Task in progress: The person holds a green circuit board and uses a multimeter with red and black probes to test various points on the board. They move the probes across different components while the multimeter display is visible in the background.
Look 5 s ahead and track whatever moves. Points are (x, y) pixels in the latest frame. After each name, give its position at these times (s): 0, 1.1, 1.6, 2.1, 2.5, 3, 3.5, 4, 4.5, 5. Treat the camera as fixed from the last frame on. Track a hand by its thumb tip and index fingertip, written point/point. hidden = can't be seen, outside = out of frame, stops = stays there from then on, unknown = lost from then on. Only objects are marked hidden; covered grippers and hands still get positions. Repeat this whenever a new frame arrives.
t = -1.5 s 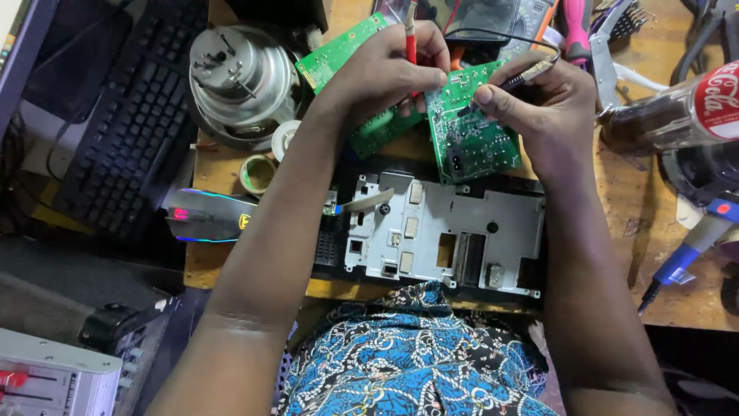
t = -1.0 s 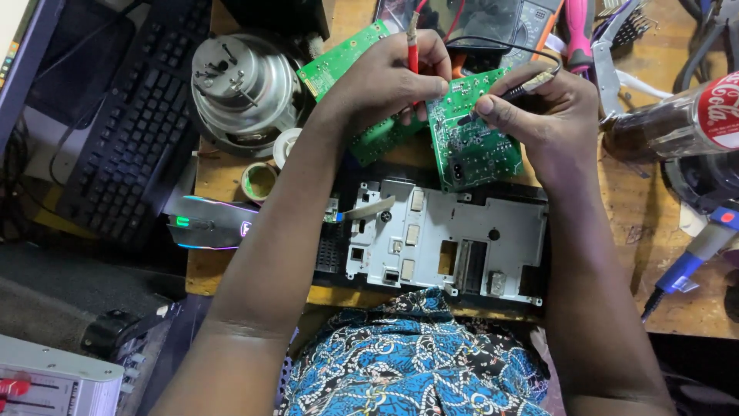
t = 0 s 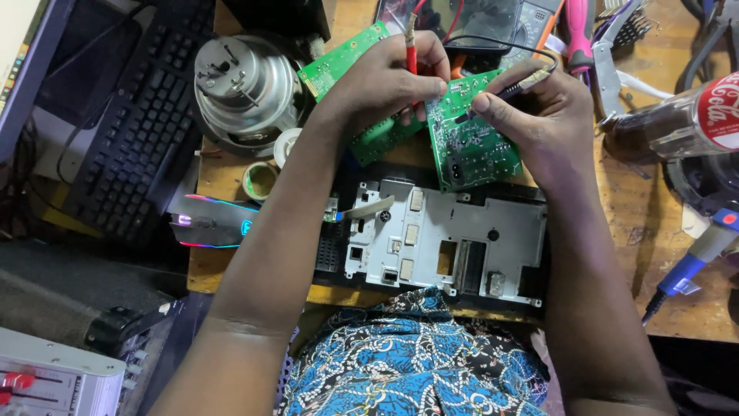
black multimeter probe: (506, 94) (514, 87) (509, 88) (514, 82) (508, 86) (501, 92) (501, 91) (501, 93) (508, 90) (542, 73)
right hand: (472, 97)/(484, 102) (481, 86)/(488, 92) (473, 90)/(483, 93) (481, 82)/(486, 87) (473, 88)/(478, 89) (466, 92)/(473, 92) (468, 89)/(473, 90) (465, 93)/(474, 95) (473, 89)/(483, 91) (512, 70)/(524, 74)

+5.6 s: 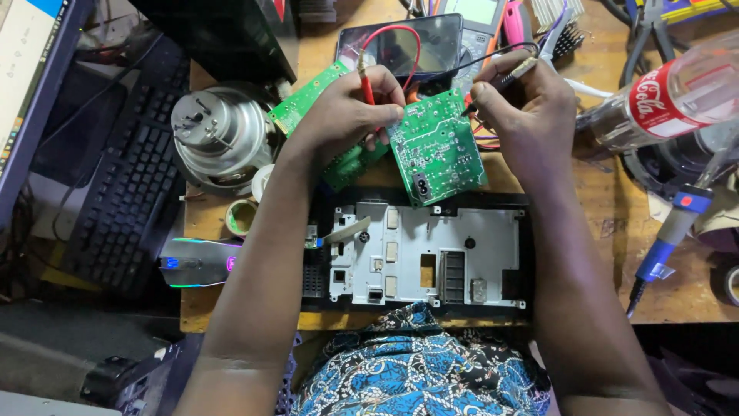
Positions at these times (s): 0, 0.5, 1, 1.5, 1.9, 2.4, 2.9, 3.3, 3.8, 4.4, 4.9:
black multimeter probe: (500, 84) (506, 82) stops
right hand: (474, 85)/(480, 84) (483, 82)/(489, 77) (487, 73)/(496, 73) (490, 74)/(495, 72) (491, 72)/(497, 71) (489, 73)/(493, 70) (490, 72)/(496, 70) (492, 73)/(495, 70) (488, 74)/(494, 72) (493, 68)/(500, 74) (487, 71)/(495, 85)

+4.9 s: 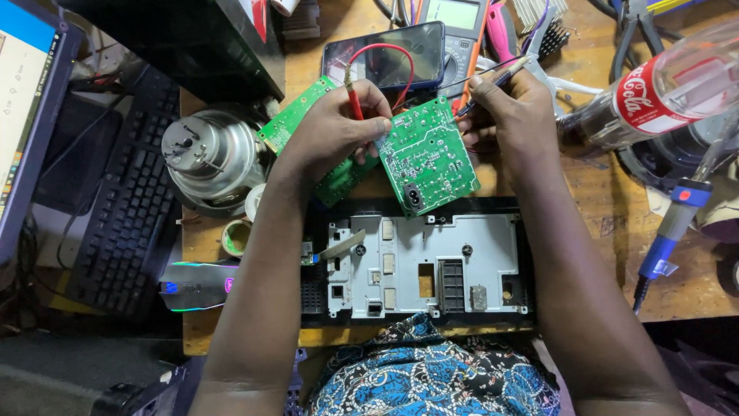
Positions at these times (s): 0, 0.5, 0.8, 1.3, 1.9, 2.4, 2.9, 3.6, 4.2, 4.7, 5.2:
black multimeter probe: (494, 83) (495, 86) (498, 84) (497, 82) (496, 81) (496, 81) (487, 82) (497, 73) (468, 102) (473, 151) (473, 151)
right hand: (470, 78)/(480, 91) (467, 75)/(480, 91) (477, 71)/(483, 89) (473, 71)/(486, 89) (466, 82)/(477, 88) (472, 80)/(477, 83) (458, 88)/(464, 92) (470, 73)/(474, 72) (445, 94)/(454, 119) (700, 154)/(671, 160) (729, 29)/(738, 18)

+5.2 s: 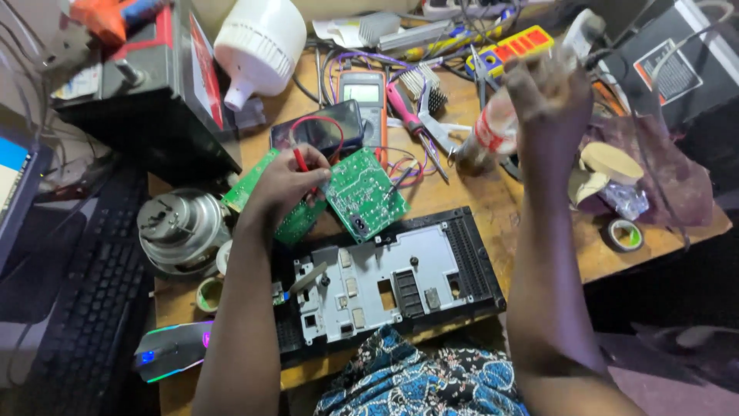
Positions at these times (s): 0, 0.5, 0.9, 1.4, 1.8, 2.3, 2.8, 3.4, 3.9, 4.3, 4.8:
red multimeter probe: (301, 161) (298, 162) (299, 163) (301, 162) (300, 159) (300, 159) (300, 159) (301, 159) (302, 159) (303, 147) (323, 145)
black multimeter probe: (398, 183) (398, 183) (398, 183) (398, 183) (398, 183) (398, 183) (398, 183) (398, 183) (398, 183) (404, 158) (379, 125)
Coca-Cola bottle: (506, 119) (494, 220) (465, 225) (466, 215) (464, 223) (463, 225) (516, 178) (509, 140) stops
left hand: (329, 176)/(326, 174) (329, 176)/(325, 174) (330, 176)/(327, 167) (334, 175)/(327, 171) (334, 173)/(327, 170) (334, 174)/(327, 171) (335, 174)/(328, 173) (335, 174)/(328, 173) (334, 175)/(328, 173) (315, 165)/(319, 163) (348, 156)/(342, 147)
right hand: (509, 72)/(510, 66) (457, 223)/(469, 215) (501, 292)/(472, 298) (480, 299)/(462, 290) (469, 324)/(454, 304) (455, 335)/(447, 306) (532, 123)/(538, 139) (540, 63)/(532, 82) (446, 154)/(440, 145) (398, 163)/(397, 166) (364, 141)/(383, 141)

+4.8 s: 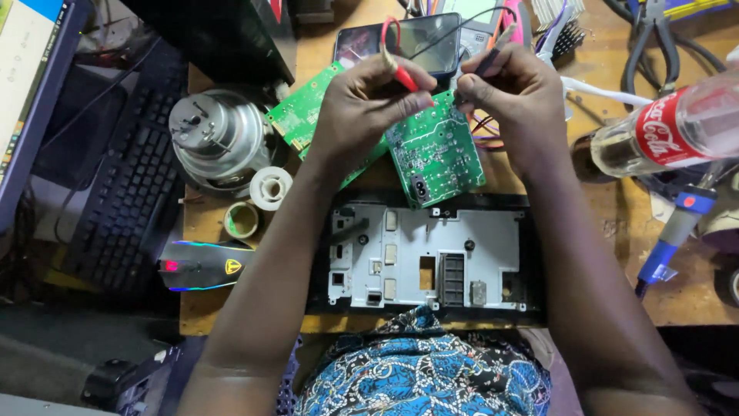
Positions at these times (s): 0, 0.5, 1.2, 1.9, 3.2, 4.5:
red multimeter probe: (404, 77) (400, 89) (397, 91) (397, 87) (379, 80) (379, 80)
black multimeter probe: (485, 62) (491, 68) (492, 69) (495, 64) (500, 58) (489, 75)
left hand: (433, 101)/(428, 86) (433, 105)/(428, 95) (428, 106)/(426, 99) (429, 97)/(425, 89) (412, 98)/(405, 92) (408, 92)/(405, 89)
right hand: (459, 82)/(484, 87) (464, 77)/(481, 76) (464, 75)/(482, 76) (471, 68)/(483, 72) (479, 65)/(490, 63) (454, 82)/(470, 83)

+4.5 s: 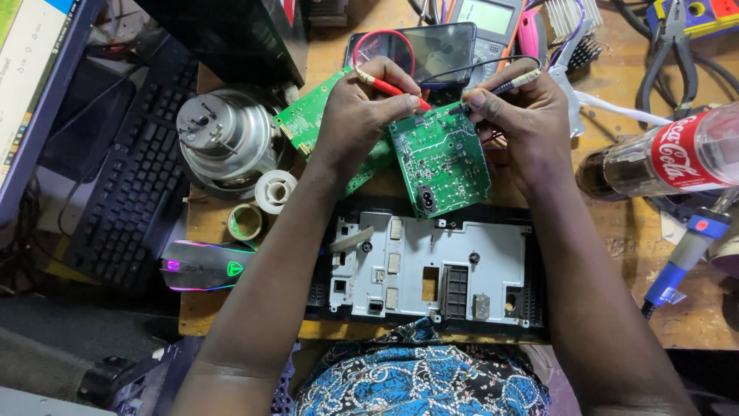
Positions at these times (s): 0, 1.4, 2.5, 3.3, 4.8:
red multimeter probe: (389, 89) (375, 83) stops
black multimeter probe: (501, 89) (489, 94) stops
left hand: (419, 103)/(416, 99) (404, 106)/(402, 98) stops
right hand: (466, 94)/(481, 96) (462, 95)/(466, 100) stops

